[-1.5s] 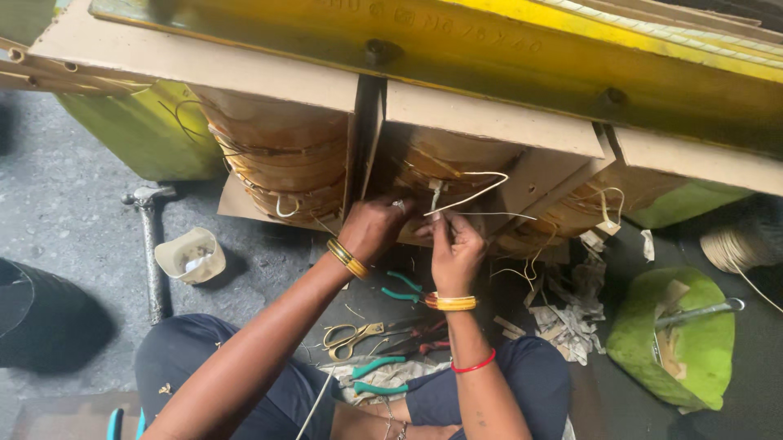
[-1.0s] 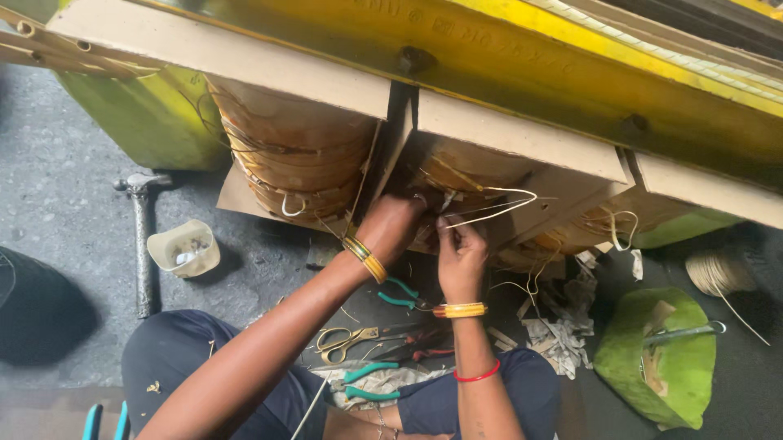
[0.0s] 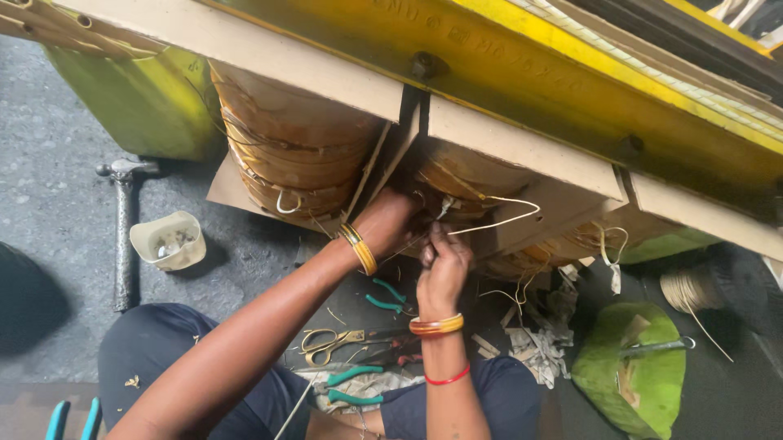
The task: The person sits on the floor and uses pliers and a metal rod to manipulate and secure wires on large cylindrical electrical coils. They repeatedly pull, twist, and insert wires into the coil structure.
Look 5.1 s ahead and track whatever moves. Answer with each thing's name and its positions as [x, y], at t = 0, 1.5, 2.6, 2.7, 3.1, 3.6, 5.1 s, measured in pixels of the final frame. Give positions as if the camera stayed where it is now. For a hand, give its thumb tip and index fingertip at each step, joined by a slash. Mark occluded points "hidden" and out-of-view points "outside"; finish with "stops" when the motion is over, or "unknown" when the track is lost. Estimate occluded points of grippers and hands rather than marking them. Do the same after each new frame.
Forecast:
thin bare lead wire: [414, 242] [455, 276] [415, 243] [426, 234] [433, 243] [483, 243] [451, 258]
right hand: [440, 232]/[438, 229] [433, 230]/[427, 226] [427, 237]/[436, 227] [430, 233]/[436, 228] [441, 232]/[422, 239] [442, 228]/[433, 228] [369, 390]/[362, 368]

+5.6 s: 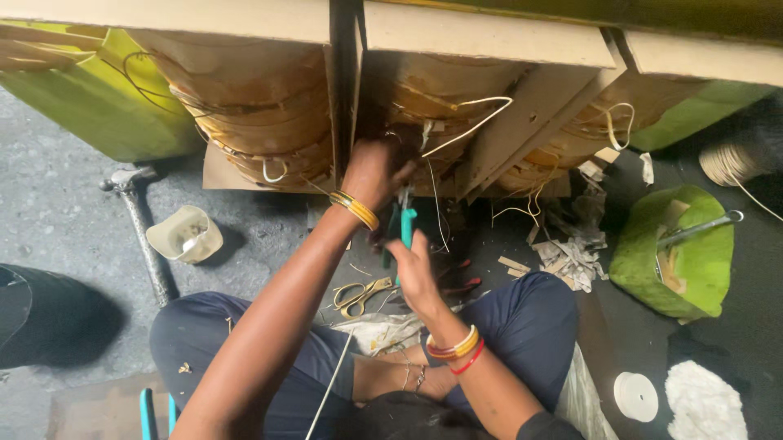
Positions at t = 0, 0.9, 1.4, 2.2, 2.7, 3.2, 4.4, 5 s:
teal-handled cutting pliers: [404, 222] [404, 208] [390, 302] [372, 327] [344, 348] stops
thin metal scraping blade: hidden hidden hidden hidden hidden [427, 280] [250, 166] [251, 151]
lead wire with twisted end: hidden hidden hidden hidden hidden hidden [220, 151] [242, 195]
left hand: [413, 165]/[400, 147] [413, 162]/[399, 155] [411, 165]/[389, 156] [409, 162]/[413, 140] [166, 225]/[169, 201] [80, 214]/[72, 200] [159, 223]/[147, 186] [236, 228]/[251, 233]
right hand: [391, 246]/[388, 242] [397, 215]/[396, 205] [382, 306]/[381, 307] [369, 336]/[377, 314] [429, 267]/[425, 259] [435, 279]/[430, 276] [275, 183]/[279, 175] [264, 177]/[250, 174]

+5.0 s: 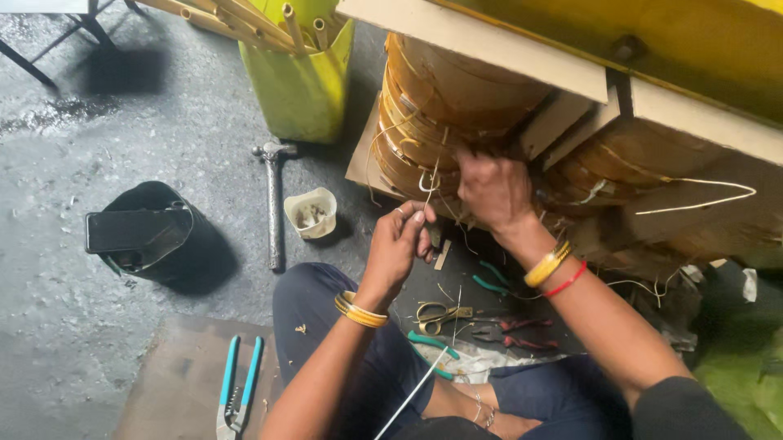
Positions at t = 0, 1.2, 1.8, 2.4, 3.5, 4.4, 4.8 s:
thin metal scraping blade: [462, 152] hidden [488, 242] [456, 208] [411, 188] [418, 182] [418, 198]
yellow-sleeved lead wire: hidden hidden hidden [404, 166] [410, 170] [410, 171] [419, 172]
left hand: [420, 209]/[430, 216] [406, 234]/[415, 243] [406, 228]/[414, 237] [399, 173]/[391, 156] [395, 200]/[396, 175] [405, 210]/[410, 180] [409, 209]/[415, 180]
right hand: [461, 175]/[454, 170] [479, 232]/[471, 225] [504, 260]/[499, 262] [455, 216]/[456, 223] [432, 195]/[428, 187] [435, 191]/[426, 179] [439, 194]/[432, 183]

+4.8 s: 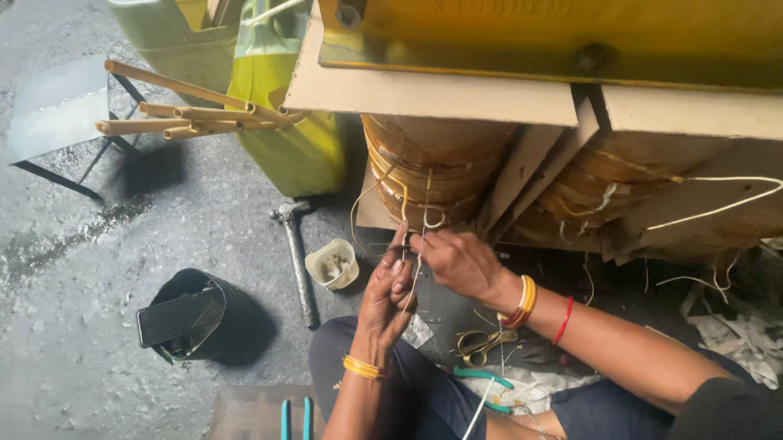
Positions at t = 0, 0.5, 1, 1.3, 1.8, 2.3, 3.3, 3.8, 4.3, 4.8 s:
teal-handled cutting pliers: [480, 387] [480, 387] [480, 387] [480, 387] [480, 387] [480, 387] [418, 301] [423, 311] [426, 288] [503, 408]
thin metal scraping blade: [409, 247] [397, 285] [405, 306] [406, 318] hidden hidden hidden hidden hidden hidden
lead wire with twisted end: [423, 232] [423, 232] [423, 232] [423, 232] [405, 271] [387, 259] [385, 262] [354, 284] stops
yellow-sleeved lead wire: [405, 218] [410, 225] [404, 219] [405, 224] [399, 216] [391, 236] stops
left hand: [399, 262]/[403, 227] [406, 283]/[414, 274] [404, 302]/[415, 305] [408, 313]/[420, 316] [397, 211]/[411, 219] [392, 299]/[401, 311] [396, 302]/[407, 311] [366, 308]/[380, 305] [359, 314]/[371, 310] [364, 253]/[370, 234]
right hand: [430, 238]/[419, 229] [433, 267]/[424, 259] [436, 281]/[434, 278] [435, 297]/[433, 290] [515, 365]/[504, 356] [498, 360]/[497, 354] [418, 307]/[409, 298] [422, 309]/[415, 307] [430, 298]/[437, 304] [448, 273]/[443, 261]

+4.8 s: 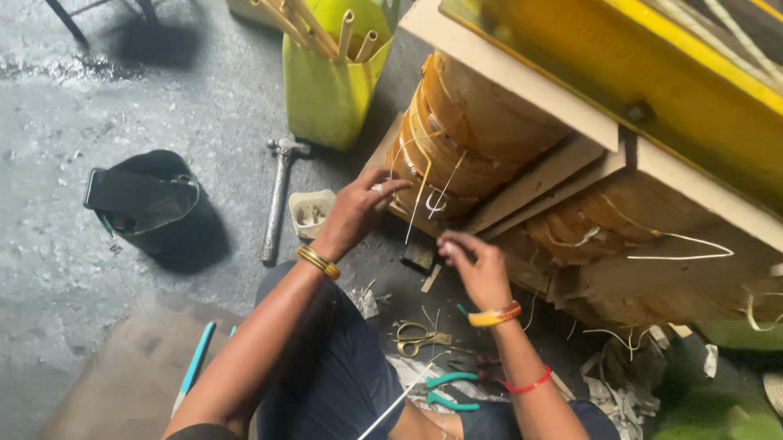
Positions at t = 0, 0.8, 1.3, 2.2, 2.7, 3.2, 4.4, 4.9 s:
lead wire with twisted end: [448, 183] [466, 185] [470, 171] [452, 158] [434, 107] [425, 105] [422, 121] [420, 120]
yellow-sleeved lead wire: [420, 196] [459, 181] [481, 180] [451, 181] [452, 185] [454, 189] [461, 192] [459, 180]
left hand: [390, 202]/[405, 187] [447, 179]/[453, 167] [444, 181]/[453, 170] [440, 167]/[448, 159] [442, 165]/[451, 155] [432, 170]/[450, 147] [436, 175]/[454, 152] [441, 167]/[452, 150]
right hand: [448, 251]/[444, 242] [464, 191]/[467, 181] [465, 184]/[462, 183] [459, 182]/[451, 176] [459, 177]/[461, 167] [468, 185]/[472, 184] [473, 194]/[472, 192] [468, 189]/[462, 188]

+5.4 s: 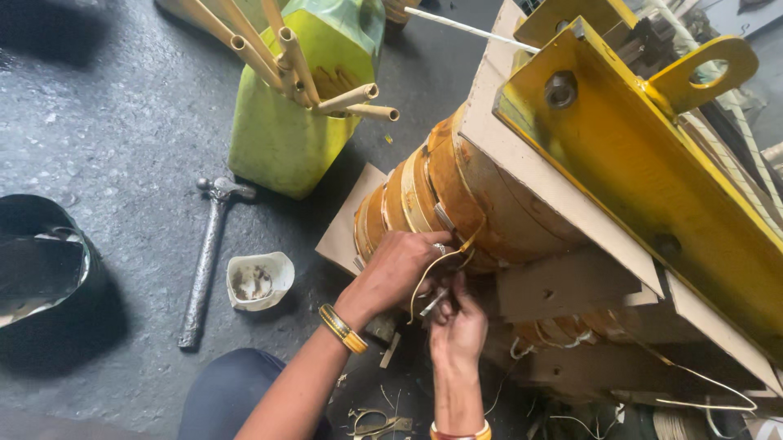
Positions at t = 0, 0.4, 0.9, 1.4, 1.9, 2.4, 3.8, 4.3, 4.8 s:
teal-handled cutting pliers: outside outside outside outside outside outside [421, 320] [423, 315] outside
lead wire with twisted end: [462, 263] [460, 267] [463, 269] [456, 268] [469, 274] hidden [453, 277] hidden hidden
yellow-sleeved lead wire: [434, 302] [450, 284] [451, 303] [450, 298] [455, 302] [469, 291] hidden hidden hidden
left hand: [430, 275]/[442, 259] [426, 273]/[447, 255] [424, 277]/[444, 258] [417, 277]/[441, 257] [450, 282]/[442, 275] [449, 268]/[452, 253] [440, 274]/[445, 252] [440, 276]/[445, 255] [447, 269]/[447, 255]
right hand: [457, 279]/[450, 275] [458, 288]/[464, 280] [462, 299]/[477, 298] [468, 290]/[447, 298] [469, 289]/[459, 301] [428, 419]/[428, 412] [411, 316]/[411, 314] [418, 306]/[416, 304] outside

